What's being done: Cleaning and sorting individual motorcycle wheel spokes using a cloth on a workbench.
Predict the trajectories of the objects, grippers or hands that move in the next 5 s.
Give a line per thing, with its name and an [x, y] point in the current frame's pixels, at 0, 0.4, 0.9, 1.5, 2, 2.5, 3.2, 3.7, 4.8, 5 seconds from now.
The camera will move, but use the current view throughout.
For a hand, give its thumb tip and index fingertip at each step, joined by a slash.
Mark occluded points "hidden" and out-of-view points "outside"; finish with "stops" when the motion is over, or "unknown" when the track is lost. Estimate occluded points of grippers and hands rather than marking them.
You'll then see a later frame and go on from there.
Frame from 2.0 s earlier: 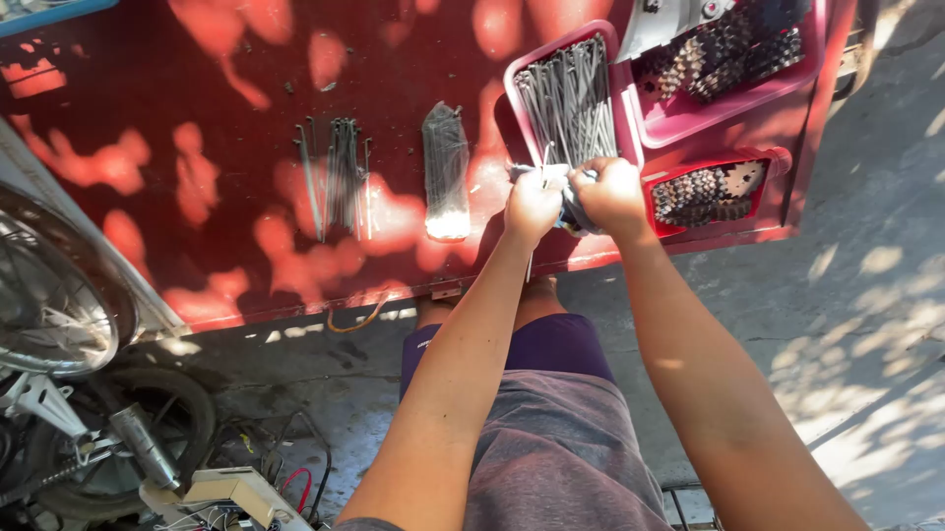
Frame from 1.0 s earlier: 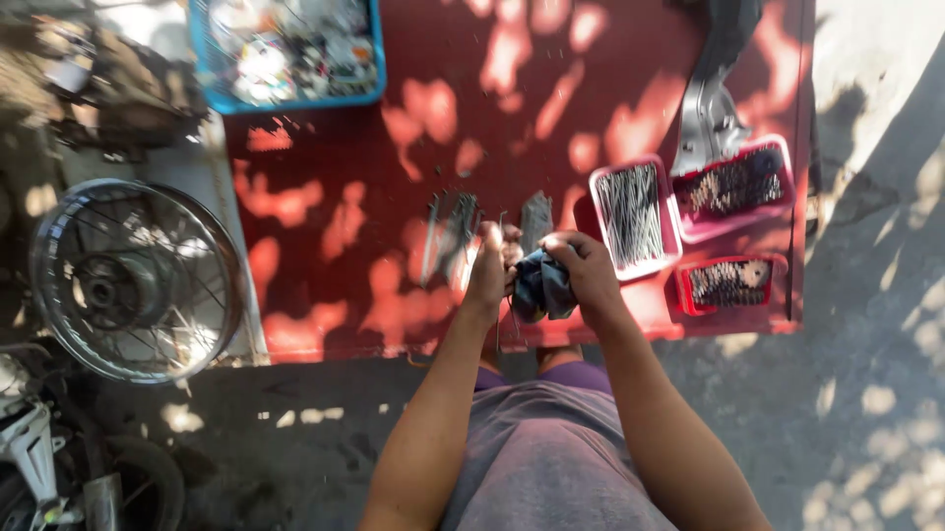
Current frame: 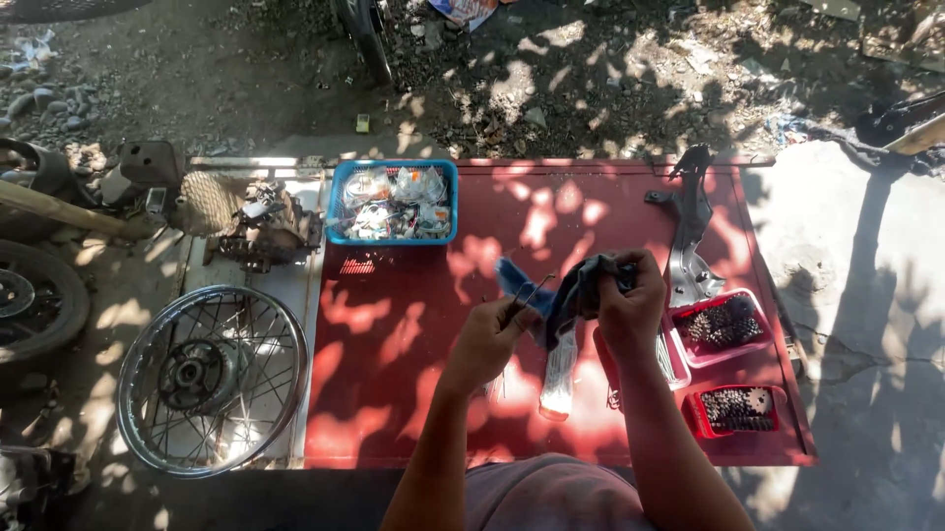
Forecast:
blue cloth rag: [573, 292] [540, 292] [551, 281] [555, 321] [541, 308] [517, 289] [580, 297] [597, 300] [560, 345] [576, 308]
metal wheel spoke: [532, 295] [534, 303] [538, 299] [528, 303] [520, 307] [492, 318] [530, 332] [557, 342] [538, 292] [543, 330]
metal wheel spoke: [511, 307] [522, 316] [524, 315] [511, 318] [501, 320] [471, 332] [471, 336] hidden hidden hidden
left hand: [534, 311]/[538, 325] [544, 309]/[555, 321] [540, 309]/[539, 308] [526, 299]/[526, 304] [519, 320]/[513, 327] [484, 334]/[481, 337] [491, 333]/[485, 339] [558, 352]/[538, 355] [520, 285]/[526, 269] [551, 352]/[554, 344]
right hand: [603, 269]/[613, 260] [557, 293]/[555, 301] [570, 284]/[565, 276] [588, 277]/[572, 279] [561, 282]/[552, 291] [528, 308]/[534, 285] [605, 282]/[605, 268] [627, 271]/[623, 261] [568, 303]/[563, 294] [593, 280]/[592, 268]

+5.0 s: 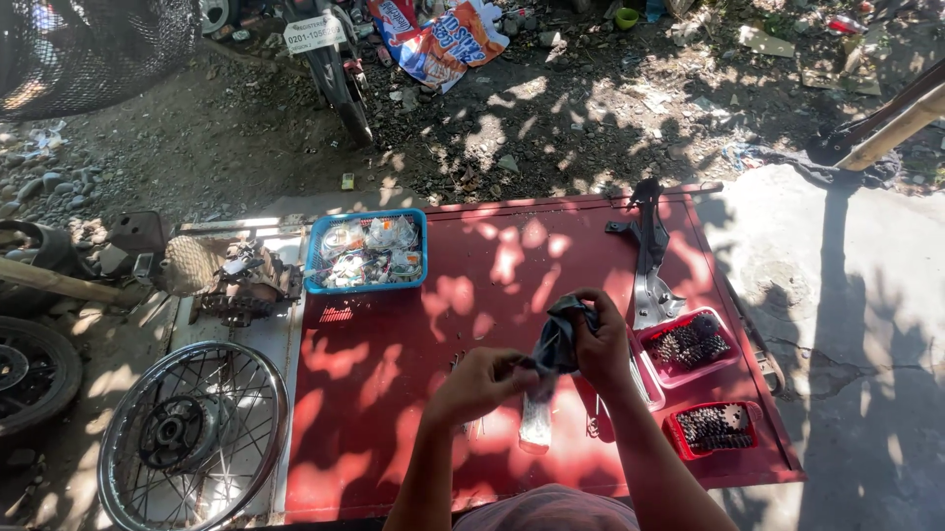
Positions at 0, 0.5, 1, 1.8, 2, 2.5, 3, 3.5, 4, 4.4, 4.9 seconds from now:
blue cloth rag: [560, 336] [581, 329] [584, 304] [500, 318] [515, 308] [489, 330] [558, 296] [567, 309] [533, 319] [530, 316] [513, 328]
metal wheel spoke: [527, 360] [556, 333] [518, 311] [542, 308] [527, 311] [543, 306] [524, 336] [528, 330] [525, 326] [523, 322] hidden
metal wheel spoke: hidden [489, 349] [467, 336] [474, 342] [464, 341] [466, 344] [468, 347] [480, 338] hidden hidden hidden
left hand: [534, 380]/[538, 373] [500, 352]/[497, 375] [481, 336]/[483, 356] [495, 336]/[501, 349] [484, 338]/[488, 347] [498, 353]/[499, 363] [491, 352]/[490, 363] [496, 335]/[504, 344] [504, 335]/[511, 338] [480, 319]/[491, 347] [500, 336]/[504, 352]
right hand: [573, 309]/[571, 297] [643, 297]/[623, 294] [632, 300]/[610, 291] [537, 323]/[522, 307] [557, 318]/[541, 302] [523, 332]/[508, 327] [588, 308]/[575, 294] [588, 315]/[576, 304] [547, 330]/[540, 331] [557, 313]/[547, 306] [532, 328]/[522, 322]

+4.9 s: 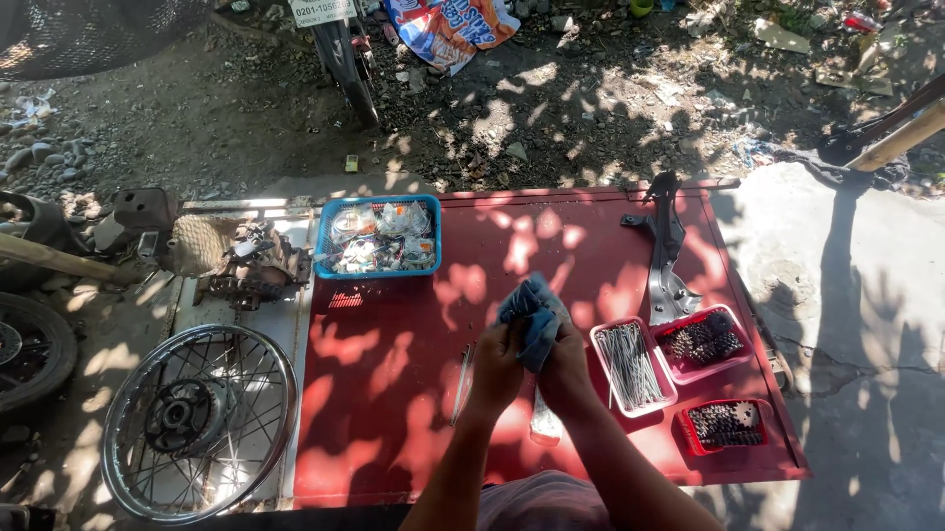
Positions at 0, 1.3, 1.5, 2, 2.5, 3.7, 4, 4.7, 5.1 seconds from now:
blue cloth rag: [530, 317] [468, 393] [466, 392] [471, 384] [552, 378] [604, 403] [606, 405] [555, 398] [531, 404]
metal wheel spoke: hidden [431, 317] [429, 315] [429, 312] [517, 316] [593, 373] hidden hidden hidden
metal wheel spoke: hidden [409, 331] [407, 330] [423, 332] [505, 331] [567, 359] [578, 364] hidden hidden
left hand: [518, 325]/[520, 341] [438, 325]/[440, 334] [432, 324]/[444, 322] [446, 321]/[451, 325] [526, 325]/[533, 334] [594, 369]/[593, 372] [579, 369]/[587, 372] [538, 383]/[552, 393] [518, 390]/[523, 395]
right hand: [549, 318]/[539, 311] [470, 372]/[464, 373] [472, 370]/[465, 375] [486, 363]/[470, 360] [569, 332]/[547, 349] [604, 375]/[609, 382] [609, 380]/[608, 386] [567, 367]/[557, 368] [538, 371]/[532, 372]

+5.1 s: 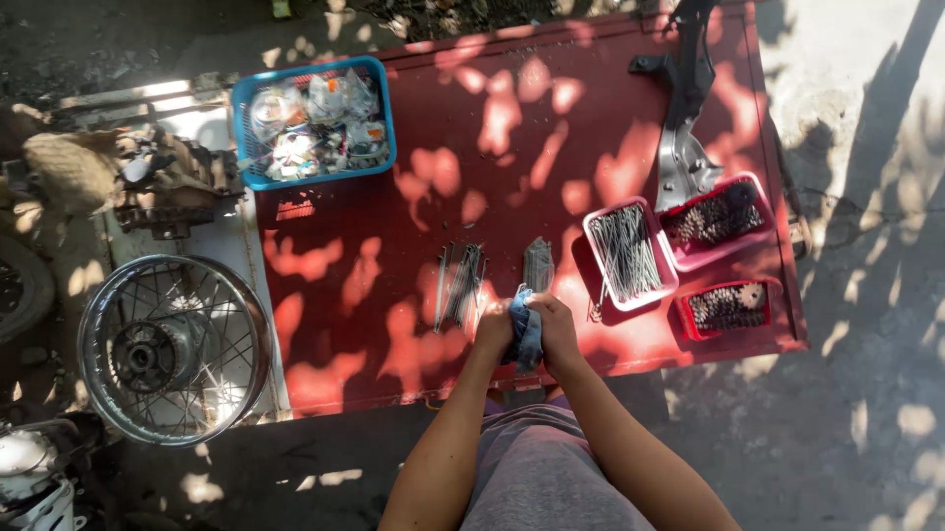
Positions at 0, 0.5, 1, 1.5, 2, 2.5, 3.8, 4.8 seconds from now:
blue cloth rag: [523, 327] [544, 326] [545, 303] [570, 293] [560, 290] [539, 285] [563, 302] [564, 306]
metal wheel spoke: hidden [527, 295] [544, 277] [567, 266] [555, 272] stops
left hand: [510, 301]/[517, 302] [531, 297]/[529, 301] [548, 286]/[551, 273] [574, 269]/[574, 262] [558, 279]/[549, 260] [565, 276]/[566, 255] [564, 283]/[563, 266] [559, 273]/[559, 257]
right hand: [529, 304]/[522, 305] [558, 299]/[555, 298] [554, 277]/[561, 275] [575, 259]/[580, 265] [572, 265]/[591, 252] [579, 264]/[586, 251] [587, 266]/[596, 248] [578, 275]/[598, 257]

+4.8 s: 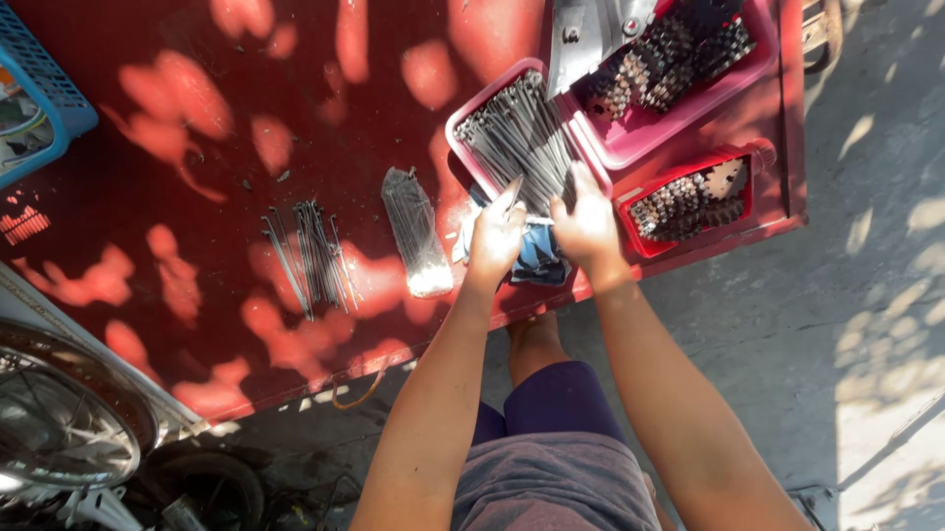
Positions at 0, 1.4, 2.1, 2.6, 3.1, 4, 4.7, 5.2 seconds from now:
blue cloth rag: [534, 254] [499, 252] [470, 225] [461, 277] [265, 375] [315, 508] [445, 461] outside
metal wheel spoke: hidden hidden hidden [452, 343] [396, 396] outside outside outside
metal wheel spoke: [515, 195] [484, 199] [473, 205] [395, 249] hidden hidden hidden hidden
left hand: [521, 205]/[518, 176] [492, 207]/[490, 180] [483, 217]/[486, 200] [413, 254]/[430, 229] [303, 469]/[341, 442] outside outside outside
right hand: [551, 201]/[580, 161] [503, 196]/[504, 151] [500, 216]/[504, 160] [487, 251]/[458, 259] [417, 389]/[347, 364] outside/[266, 491] [370, 442]/[390, 412] outside/[273, 502]

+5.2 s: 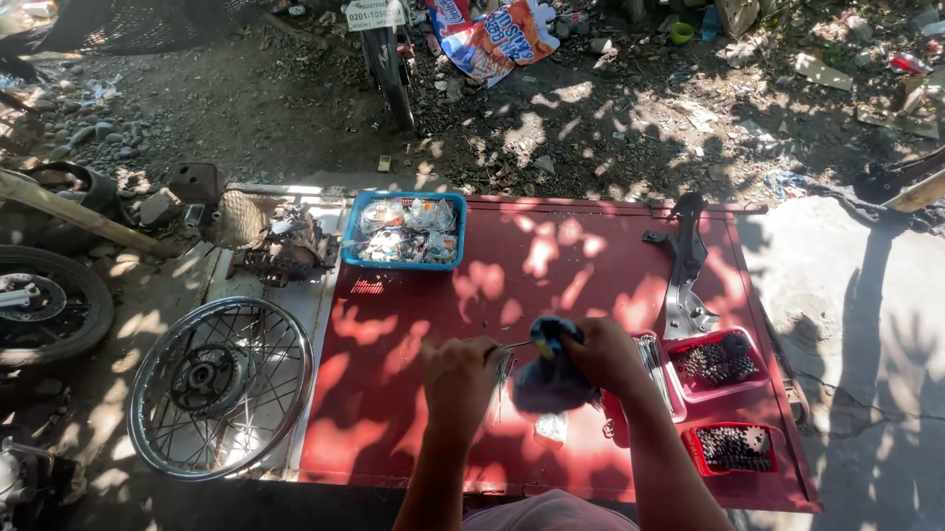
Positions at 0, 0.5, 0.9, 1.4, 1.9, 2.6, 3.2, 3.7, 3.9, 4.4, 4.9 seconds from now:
blue cloth rag: [551, 369] [575, 324] [582, 383] [612, 311] [580, 290] [546, 315] [609, 289] [602, 296] [542, 322] [539, 324] [563, 318]
metal wheel spoke: [517, 345] [519, 345] [521, 344] [542, 353] [511, 319] [531, 315] [549, 312] [544, 314] [539, 314] [526, 315] [513, 317]
left hand: [506, 351]/[496, 352] [527, 364]/[521, 371] [491, 336]/[491, 337] [532, 361]/[530, 371] [527, 343]/[526, 348] [565, 323]/[566, 320] [505, 319]/[513, 344] [514, 322]/[517, 321] [540, 334]/[536, 341] [528, 337]/[532, 352] [473, 310]/[485, 314]
right hand: [566, 330]/[569, 325] [619, 289]/[604, 304] [582, 342]/[589, 358] [634, 300]/[632, 296] [661, 306]/[648, 301] [582, 314]/[562, 310] [616, 302]/[607, 293] [624, 297]/[613, 289] [562, 320]/[558, 315] [560, 323]/[552, 317] [589, 312]/[579, 308]

